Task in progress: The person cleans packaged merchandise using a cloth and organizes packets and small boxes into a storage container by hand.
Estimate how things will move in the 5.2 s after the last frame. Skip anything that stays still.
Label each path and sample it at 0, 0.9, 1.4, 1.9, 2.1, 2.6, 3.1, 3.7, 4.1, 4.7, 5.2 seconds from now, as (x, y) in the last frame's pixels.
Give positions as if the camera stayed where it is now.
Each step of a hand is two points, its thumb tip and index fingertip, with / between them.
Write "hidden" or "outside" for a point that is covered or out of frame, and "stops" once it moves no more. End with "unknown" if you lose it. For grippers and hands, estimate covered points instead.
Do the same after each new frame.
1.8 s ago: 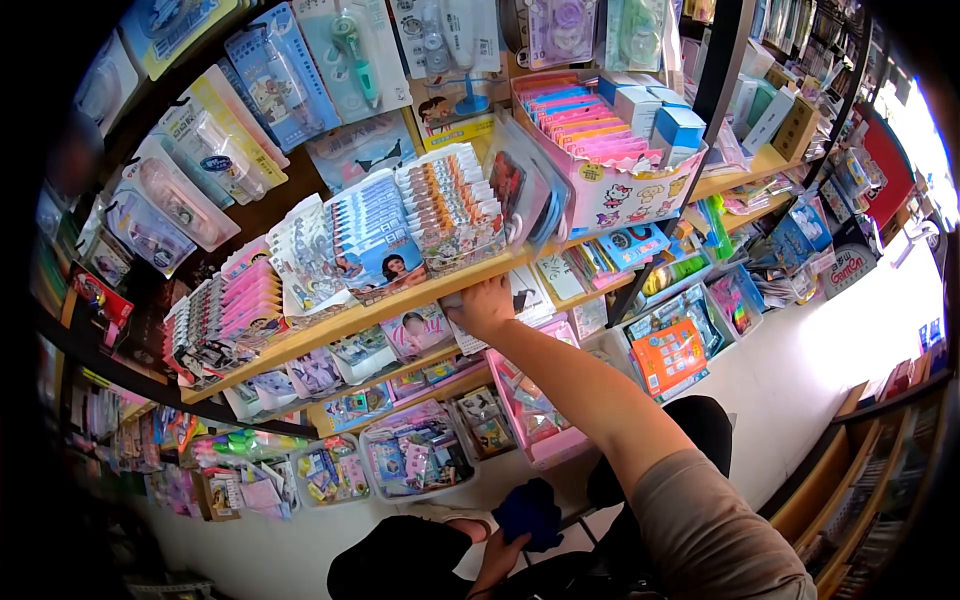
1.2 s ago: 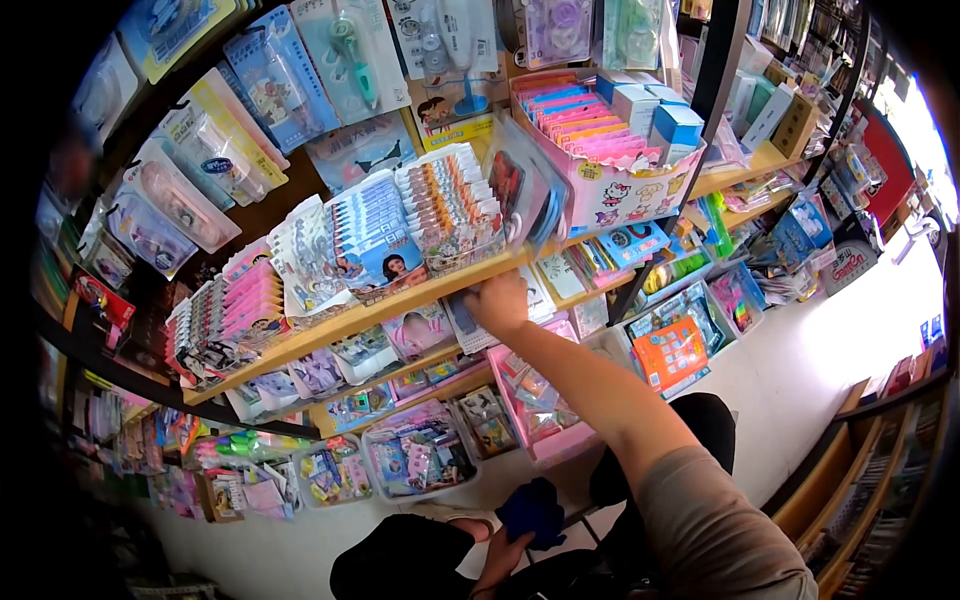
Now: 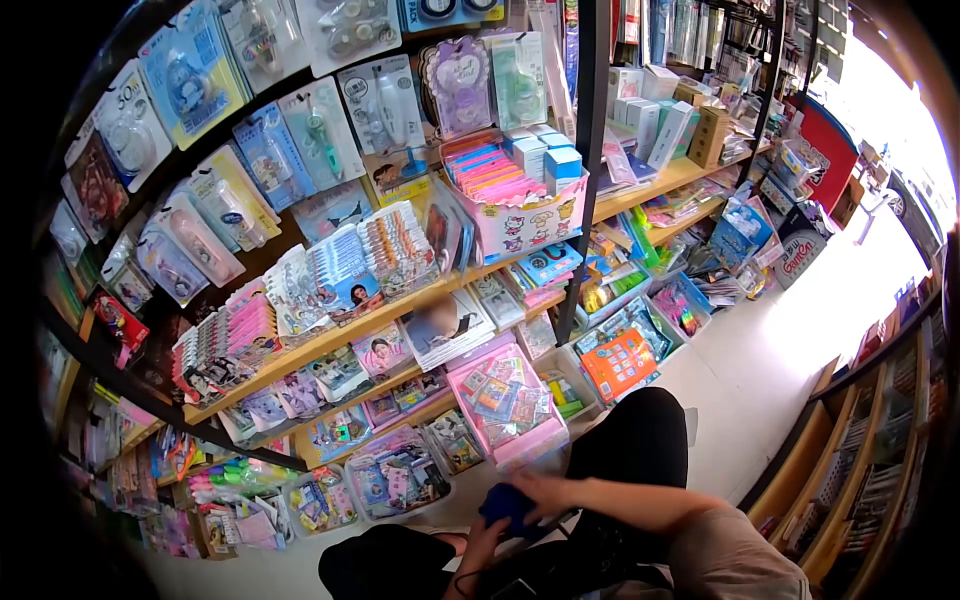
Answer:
blue cloth: (509, 508) (557, 500) (543, 497) (513, 522) (506, 520) (518, 540) (528, 529) (533, 524) (536, 524) (562, 507) (532, 426)
pink tray of small packets: (506, 400) (506, 400) (506, 400) (506, 400) (506, 400) (506, 400) (504, 402) (497, 427) (495, 432) (482, 436) (454, 455)
left hand: (509, 520)/(507, 509) (544, 521)/(537, 517) (539, 533)/(528, 525) (521, 540)/(508, 523) (511, 536)/(501, 519) (486, 484)/(482, 485) (492, 430)/(486, 432) (479, 458)/(479, 456) (480, 463)/(478, 457) (465, 472)/(464, 464) (438, 495)/(441, 493)
right hand: (525, 518)/(507, 478) (572, 530)/(572, 501) (551, 534)/(559, 498) (528, 549)/(519, 527) (519, 544)/(510, 522) (533, 549)/(524, 531) (536, 530)/(533, 515) (537, 529)/(535, 509) (534, 531)/(535, 511) (539, 500)/(559, 481) (527, 443)/(534, 445)

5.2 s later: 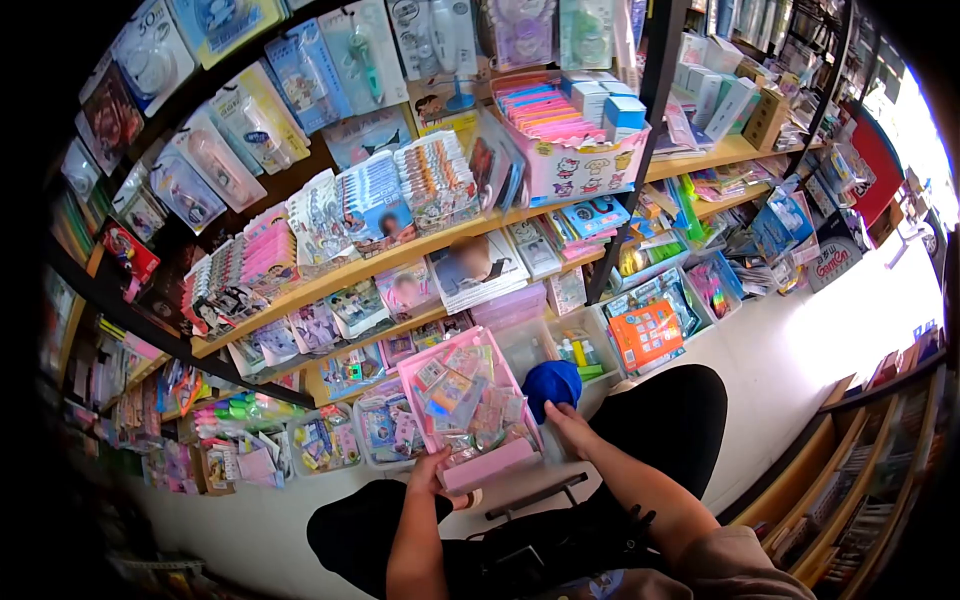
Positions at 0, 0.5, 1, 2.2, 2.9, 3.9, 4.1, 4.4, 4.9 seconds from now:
pink tray of small packets: (468, 406) (526, 395) (756, 337) (691, 492) (659, 485) hidden hidden hidden hidden
left hand: (446, 447)/(450, 444) (487, 439)/(489, 426) (721, 353)/(726, 355) (732, 381)/(730, 388) (733, 382)/(726, 385) (465, 467)/(455, 458) stops
right hand: (547, 404)/(553, 406) (572, 419)/(570, 400) (797, 382)/(786, 355) (700, 519)/(694, 509) (665, 505)/(663, 503) (624, 327)/(625, 326) (553, 358)/(549, 349) (552, 419)/(557, 408) (550, 405)/(557, 398)

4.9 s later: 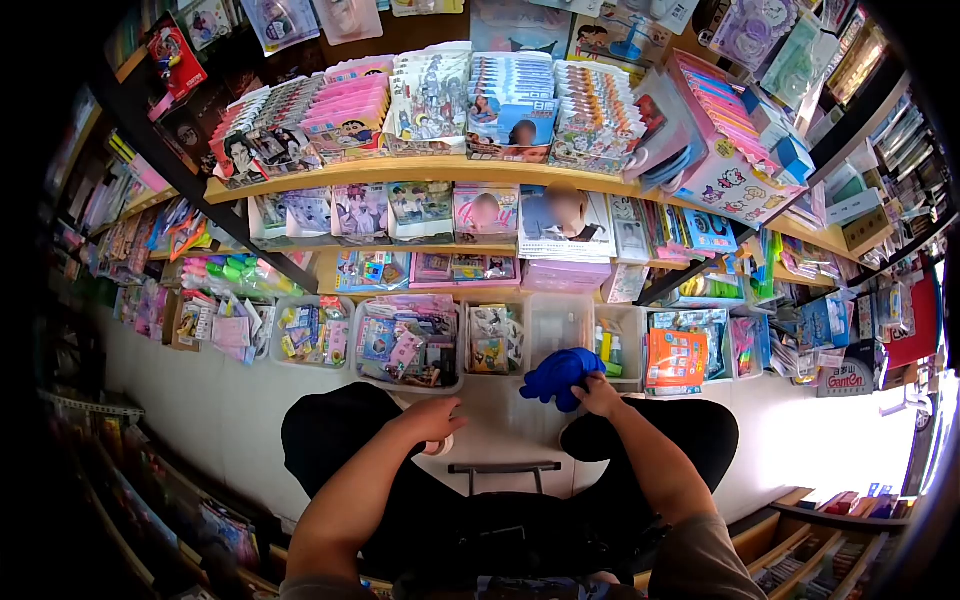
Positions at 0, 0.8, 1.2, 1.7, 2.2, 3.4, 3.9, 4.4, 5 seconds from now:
blue cloth: (562, 376) (481, 445) (474, 435) (495, 424) (521, 406) (516, 461) (597, 412) (602, 386) (601, 385)
left hand: (463, 423)/(457, 404) (463, 425)/(461, 419) (463, 398)/(472, 401) (462, 390)/(474, 398) (417, 358)/(434, 358) (494, 456)/(503, 434) (480, 430)/(481, 408) (444, 405)/(433, 391) (434, 381)/(439, 378)
right hand: (570, 391)/(577, 386) (534, 432)/(535, 439) (522, 440)/(516, 434) (565, 425)/(559, 427) (652, 416)/(646, 417) (549, 440)/(547, 436) (725, 387)/(710, 383) (747, 371)/(740, 360) (752, 375)/(744, 365)

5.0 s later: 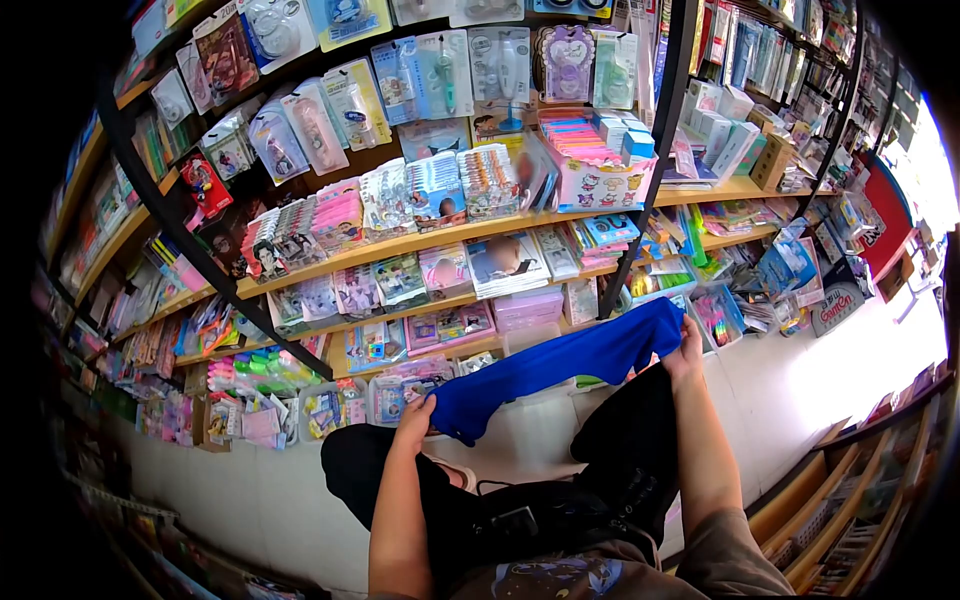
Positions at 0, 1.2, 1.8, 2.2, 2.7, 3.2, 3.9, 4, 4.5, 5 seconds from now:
blue cloth: (558, 363) (499, 426) (560, 414) (552, 387) (556, 378) (557, 368) (560, 366) (560, 366) (560, 377) (551, 391)
light blue illustrated packet: hidden hidden hidden hidden hidden hidden hidden hidden (514, 336) (521, 364)
left hand: (434, 395)/(439, 397) (436, 395)/(446, 398) (483, 432)/(481, 428) (488, 410)/(489, 414) (516, 297)/(510, 295) (520, 286)/(519, 287) (532, 298)/(525, 295) (531, 299)/(526, 297) (486, 366)/(487, 360) (486, 430)/(492, 398)
right hand: (683, 315)/(670, 308) (579, 439)/(586, 425) (586, 351)/(574, 361) (575, 337)/(565, 343) (566, 351)/(558, 358) (563, 350)/(557, 362) (563, 347)/(557, 358) (565, 346)/(558, 357) (584, 332)/(573, 338) (517, 448)/(507, 434)

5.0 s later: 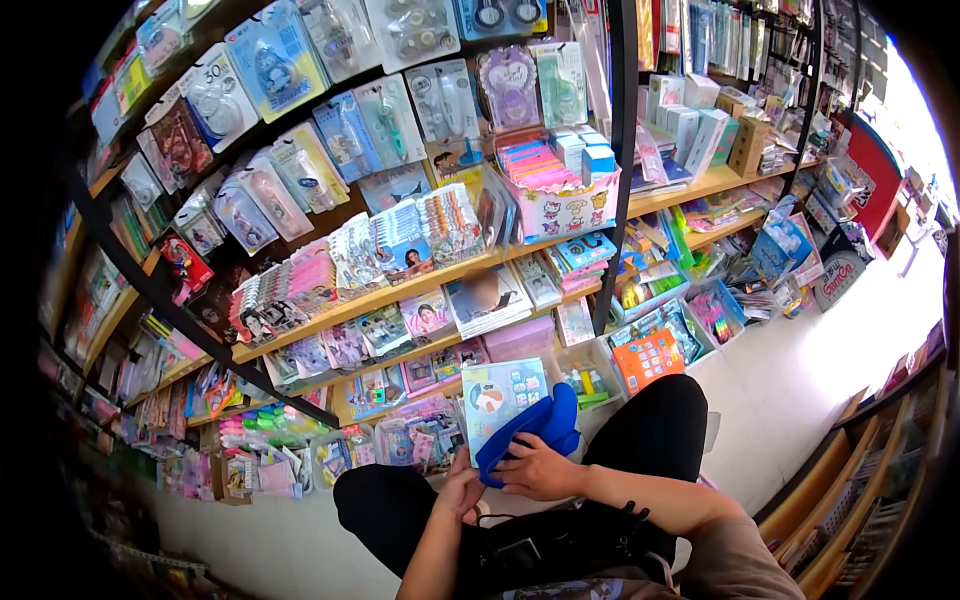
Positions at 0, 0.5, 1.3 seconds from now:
blue cloth: (535, 429) (524, 438) (496, 434)
light blue illustrated packet: (506, 403) (506, 406) (483, 417)
left hand: (478, 472)/(482, 440) (482, 458)/(482, 440) (467, 468)/(461, 444)
right hand: (507, 489)/(497, 476) (492, 476)/(480, 459) (475, 481)/(471, 456)

